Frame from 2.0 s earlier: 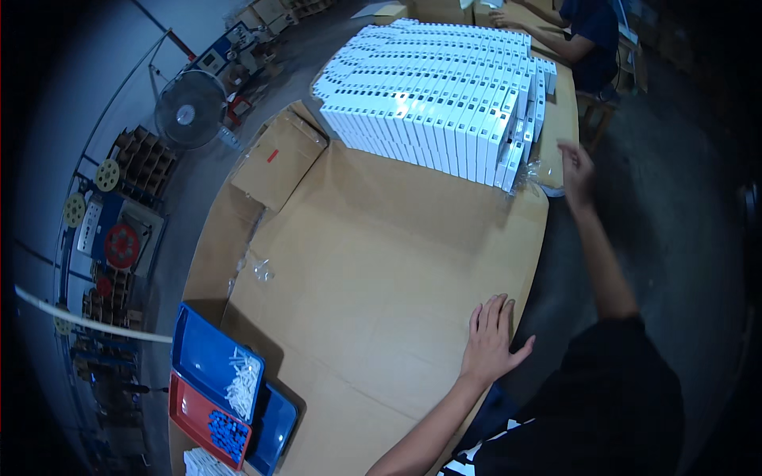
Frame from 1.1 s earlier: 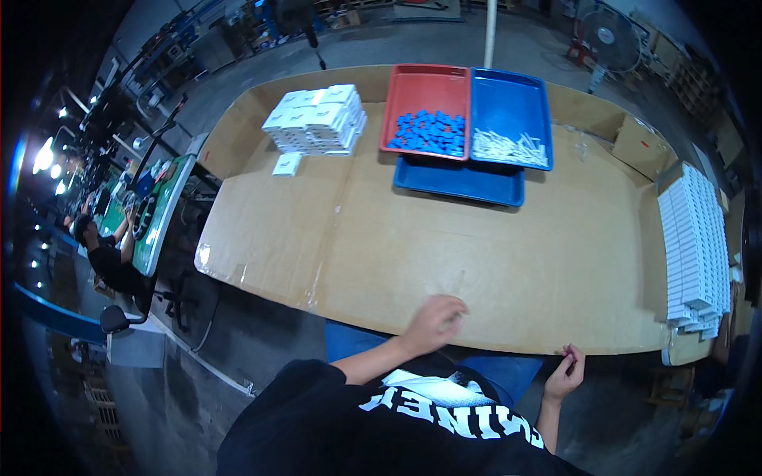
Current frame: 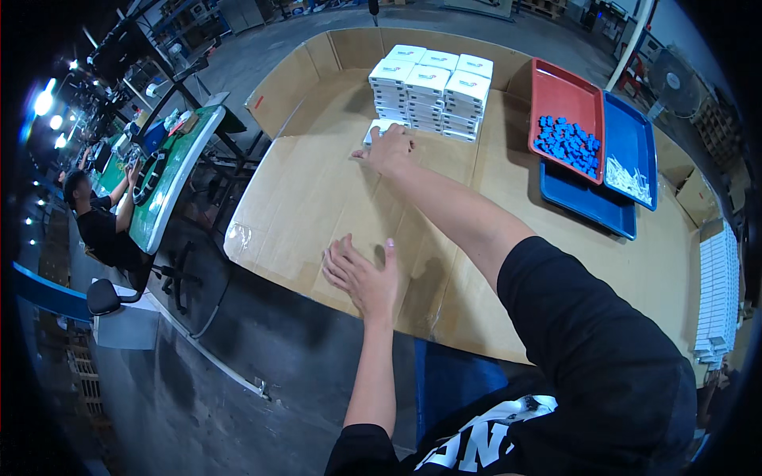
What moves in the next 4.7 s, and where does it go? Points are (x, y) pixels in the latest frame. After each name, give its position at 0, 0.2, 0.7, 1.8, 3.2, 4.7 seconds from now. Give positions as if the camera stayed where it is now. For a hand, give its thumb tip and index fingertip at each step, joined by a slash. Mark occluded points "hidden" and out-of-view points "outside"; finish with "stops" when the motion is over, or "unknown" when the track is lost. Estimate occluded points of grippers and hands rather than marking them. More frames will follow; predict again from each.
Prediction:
small white plastic device case: (380, 131) (386, 135) (564, 251) (623, 347) (617, 356) (606, 356)
left hand: (387, 244)/(344, 238) (391, 242)/(347, 234) (374, 245)/(341, 234) (601, 329)/(606, 331) (596, 333)/(594, 333) (592, 326)/(590, 332)
right hand: (356, 153)/(378, 129) (366, 155)/(387, 129) (537, 275)/(572, 226) (594, 358)/(617, 325) (598, 380)/(608, 335) (576, 370)/(600, 326)

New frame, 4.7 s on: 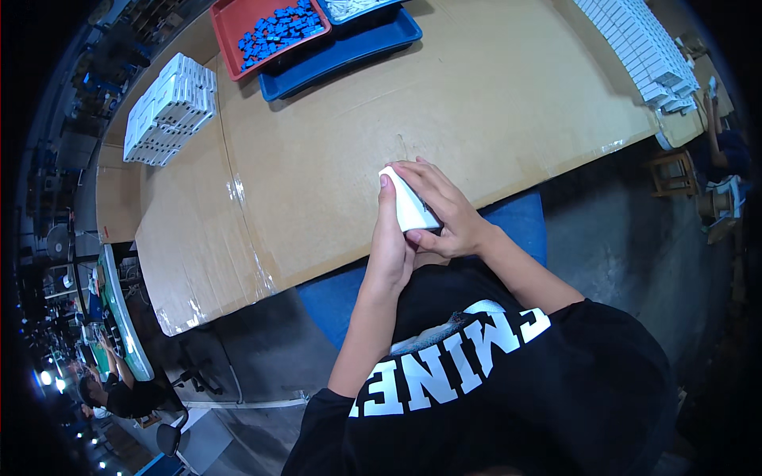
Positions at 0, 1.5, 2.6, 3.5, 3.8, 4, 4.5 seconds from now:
small white plastic device case: (408, 202) (417, 195) (385, 190) (374, 199) (386, 190) (380, 202) (382, 207)
left hand: (383, 176)/(417, 174) (401, 180)/(426, 182) (385, 183)/(363, 158) (372, 204)/(357, 165) (402, 213)/(350, 160) (400, 214)/(357, 165) (401, 229)/(357, 173)
right hand: (407, 235)/(399, 166) (427, 229)/(415, 168) (401, 210)/(389, 175) (400, 222)/(384, 185) (410, 184)/(386, 180) (398, 204)/(384, 188) (394, 215)/(383, 185)

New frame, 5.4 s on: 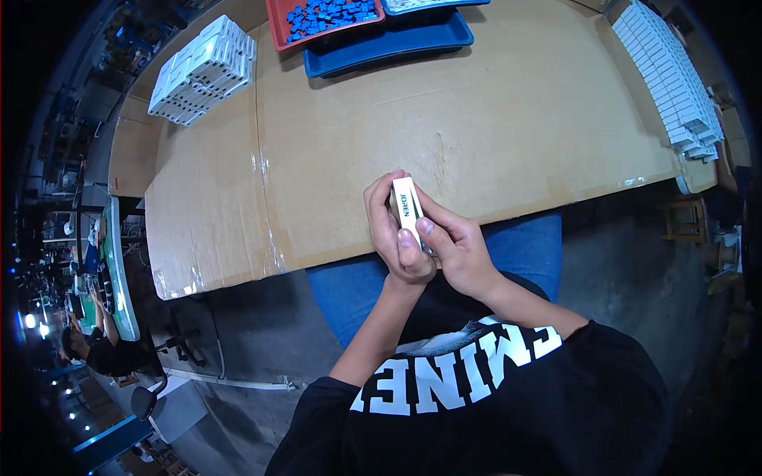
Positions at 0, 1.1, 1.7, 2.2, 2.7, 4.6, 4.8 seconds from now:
small white plastic device case: (407, 212) (418, 198) (441, 212) (438, 183) (406, 187) (409, 184) (416, 192)
left hand: (406, 229)/(394, 175) (382, 190)/(414, 168) (412, 187)/(448, 179) (457, 204)/(408, 161) (393, 185)/(417, 181) (392, 193)/(386, 145) (402, 214)/(399, 149)
right hand: (416, 226)/(410, 189) (430, 238)/(428, 170) (434, 252)/(438, 181) (483, 171)/(435, 160) (430, 215)/(422, 180) (420, 226)/(419, 182) (431, 234)/(427, 190)

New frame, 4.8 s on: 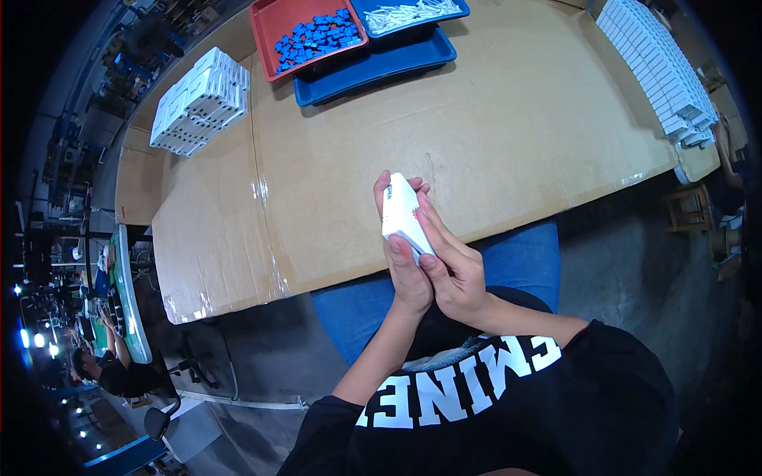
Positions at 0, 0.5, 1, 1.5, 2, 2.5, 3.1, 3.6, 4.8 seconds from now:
small white plastic device case: (404, 215) (400, 216) (407, 215) (403, 235) (387, 230) (422, 220) (432, 225) (395, 219) (395, 212)
left hand: (388, 238)/(386, 174) (383, 228)/(386, 174) (431, 242)/(381, 171) (401, 261)/(391, 193) (403, 260)/(363, 191) (393, 204)/(428, 193) (402, 209)/(442, 203) (385, 211)/(388, 191) (382, 203)/(404, 200)
right hand: (421, 254)/(415, 212) (420, 248)/(414, 212) (420, 226)/(416, 198) (411, 250)/(409, 209) (406, 237)/(397, 205) (420, 259)/(414, 194) (426, 268)/(429, 191) (431, 237)/(412, 201) (420, 236)/(409, 206)

